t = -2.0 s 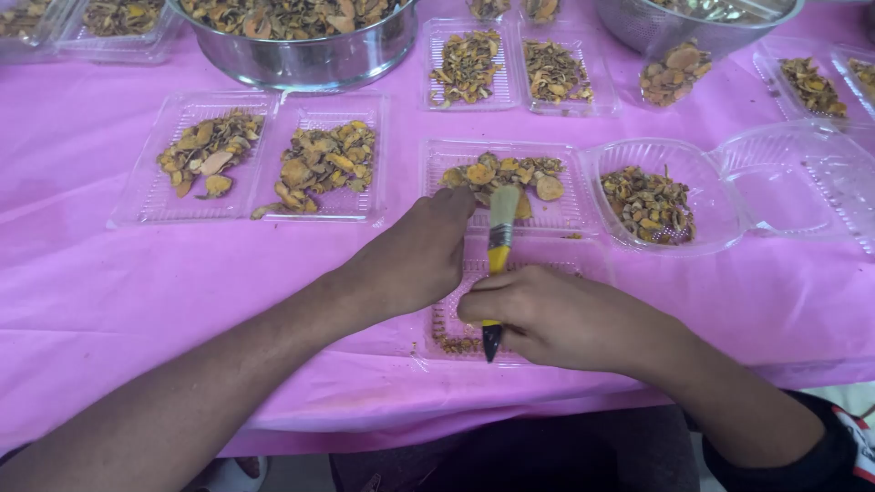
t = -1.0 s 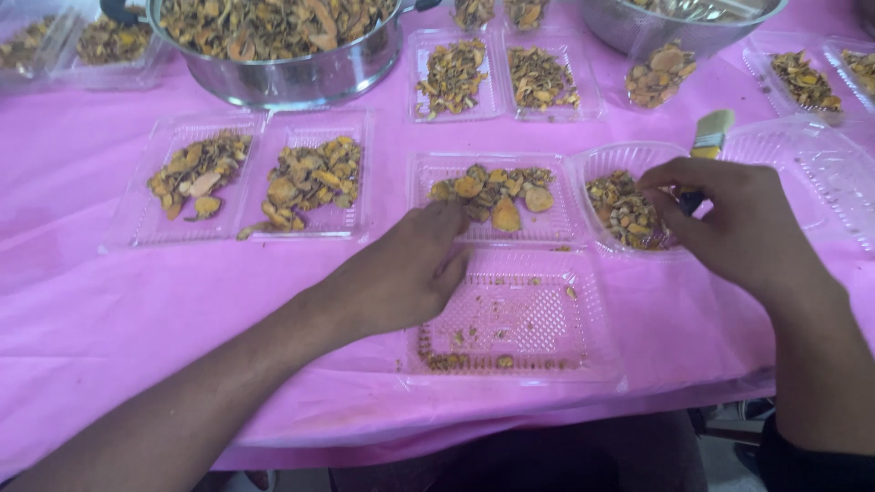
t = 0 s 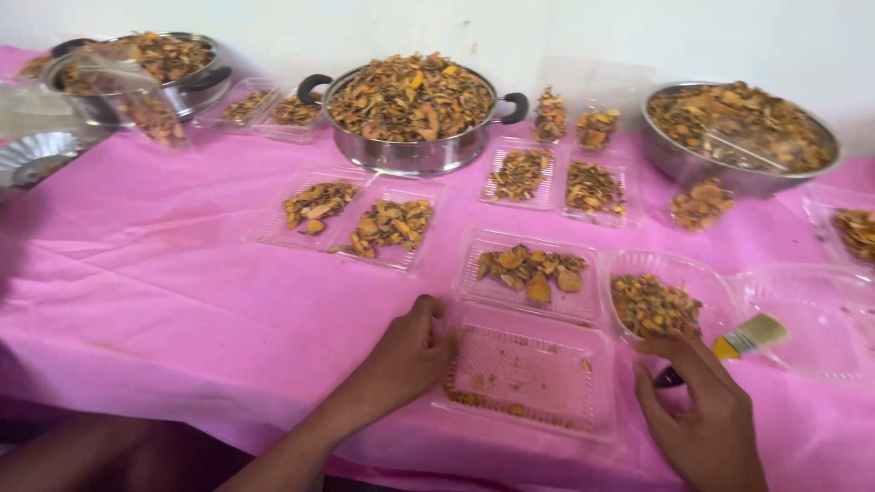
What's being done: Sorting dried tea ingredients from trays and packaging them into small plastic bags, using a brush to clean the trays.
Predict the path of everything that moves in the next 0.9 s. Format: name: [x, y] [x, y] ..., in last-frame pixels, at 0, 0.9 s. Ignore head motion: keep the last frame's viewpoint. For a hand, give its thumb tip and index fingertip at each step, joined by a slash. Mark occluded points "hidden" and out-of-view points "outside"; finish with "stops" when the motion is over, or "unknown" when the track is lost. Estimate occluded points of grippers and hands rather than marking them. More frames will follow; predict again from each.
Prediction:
yellow-handled brush: [725, 347] [609, 360]
left hand: [449, 335]/[448, 321] [436, 316]/[429, 298]
right hand: [643, 368]/[638, 351] [548, 412]/[525, 395]

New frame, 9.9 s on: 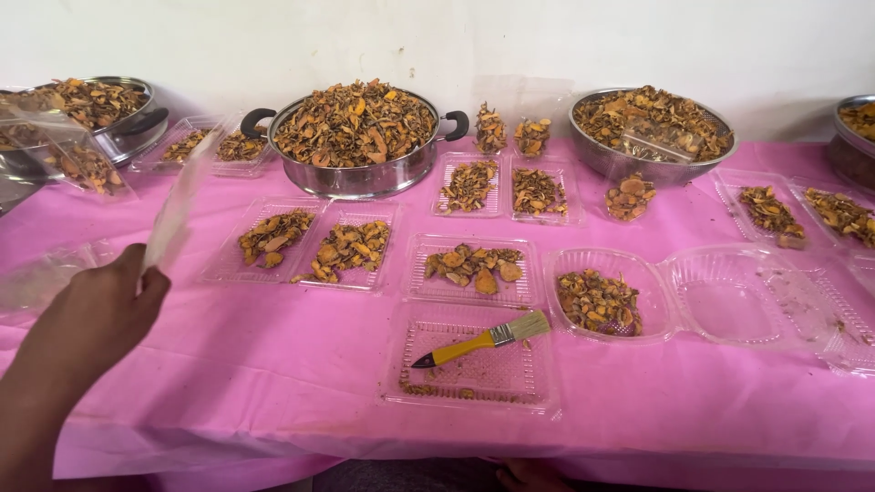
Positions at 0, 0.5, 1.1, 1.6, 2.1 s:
stack of clear plastic bags: [178, 205] [448, 382] [518, 401] [519, 394] [535, 403]
left hand: [153, 281]/[141, 291] [410, 402]/[417, 399] [484, 414]/[510, 414] unknown

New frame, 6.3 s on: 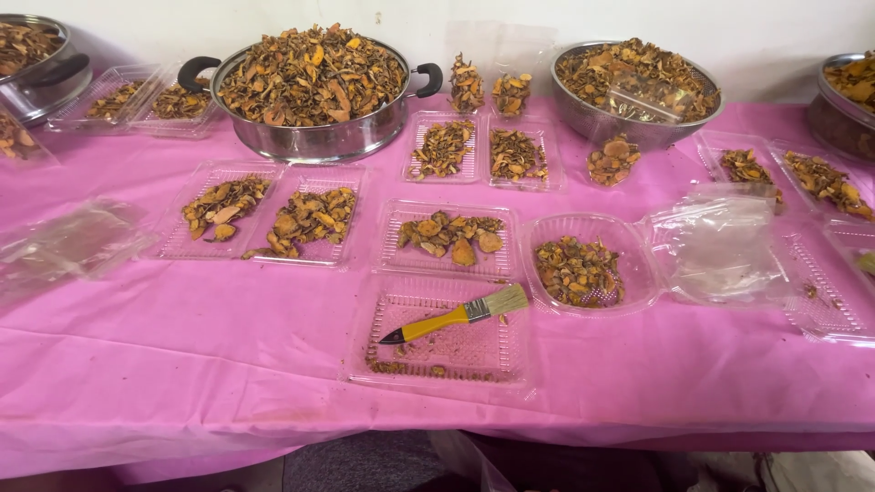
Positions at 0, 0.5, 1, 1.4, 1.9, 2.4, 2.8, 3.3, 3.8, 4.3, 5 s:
small clear plastic bag: hidden hidden [467, 440] [524, 226] [544, 209] [547, 205] [556, 201] [543, 197] [544, 193] [547, 202] [541, 193]

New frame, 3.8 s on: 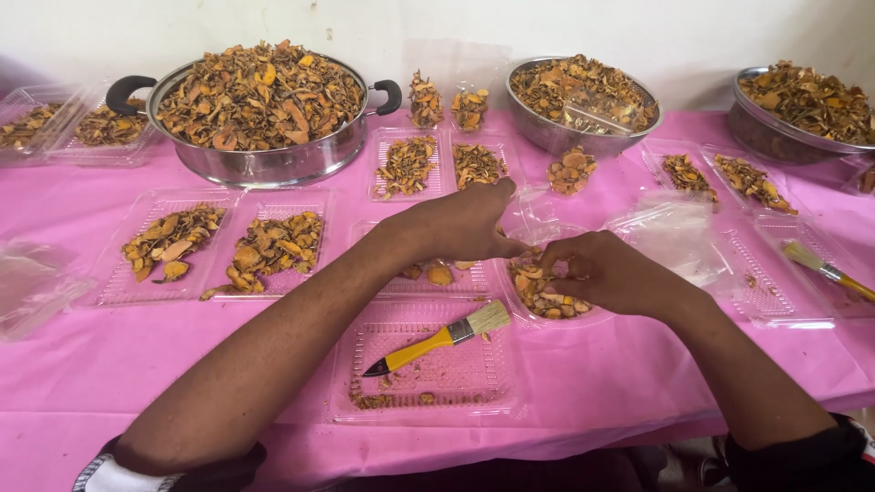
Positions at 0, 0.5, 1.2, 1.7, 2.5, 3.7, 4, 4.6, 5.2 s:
right hand: [554, 287]/[537, 281] [578, 231]/[579, 222] [563, 179]/[556, 182] [538, 317]/[517, 271] [529, 311]/[528, 267] [586, 203]/[589, 168] [552, 199]/[542, 204] [518, 299]/[525, 259] [530, 300]/[528, 268]

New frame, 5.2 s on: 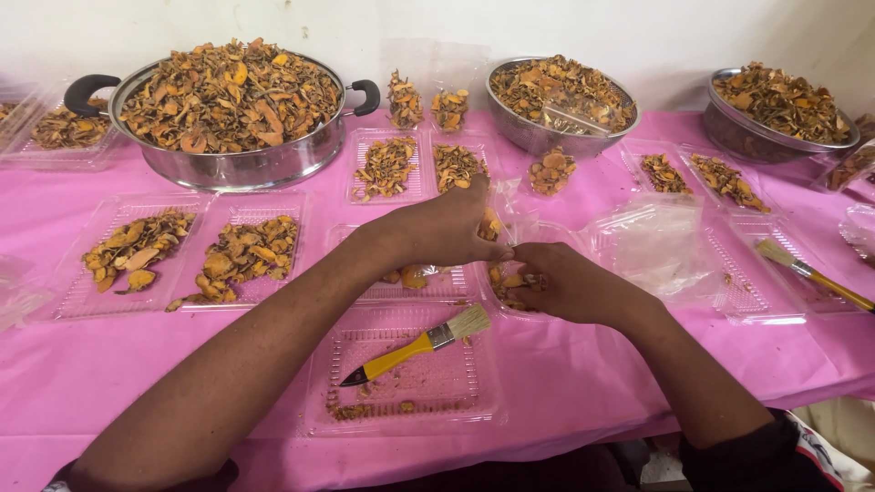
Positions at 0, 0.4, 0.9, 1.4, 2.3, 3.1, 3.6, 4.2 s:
small clear plastic bag: [498, 216] [498, 218] [501, 216] [498, 216] [499, 219] [500, 222] [510, 218] [522, 218]
pinch of dried tea pieces: hidden hidden hidden hidden hidden [529, 285] [582, 181] [543, 215]
left hand: [514, 265]/[485, 201] [514, 269]/[485, 204] [515, 264]/[489, 199] [509, 251]/[487, 234] [514, 264]/[486, 205] [516, 266]/[490, 204] [525, 257]/[498, 204] [541, 260]/[507, 208]
right hand: [514, 301]/[511, 269] [508, 291]/[490, 285] [567, 213]/[560, 207] [554, 241]/[546, 232] [537, 305]/[498, 288] [535, 306]/[511, 287] [577, 187]/[584, 165] [555, 194]/[550, 232]

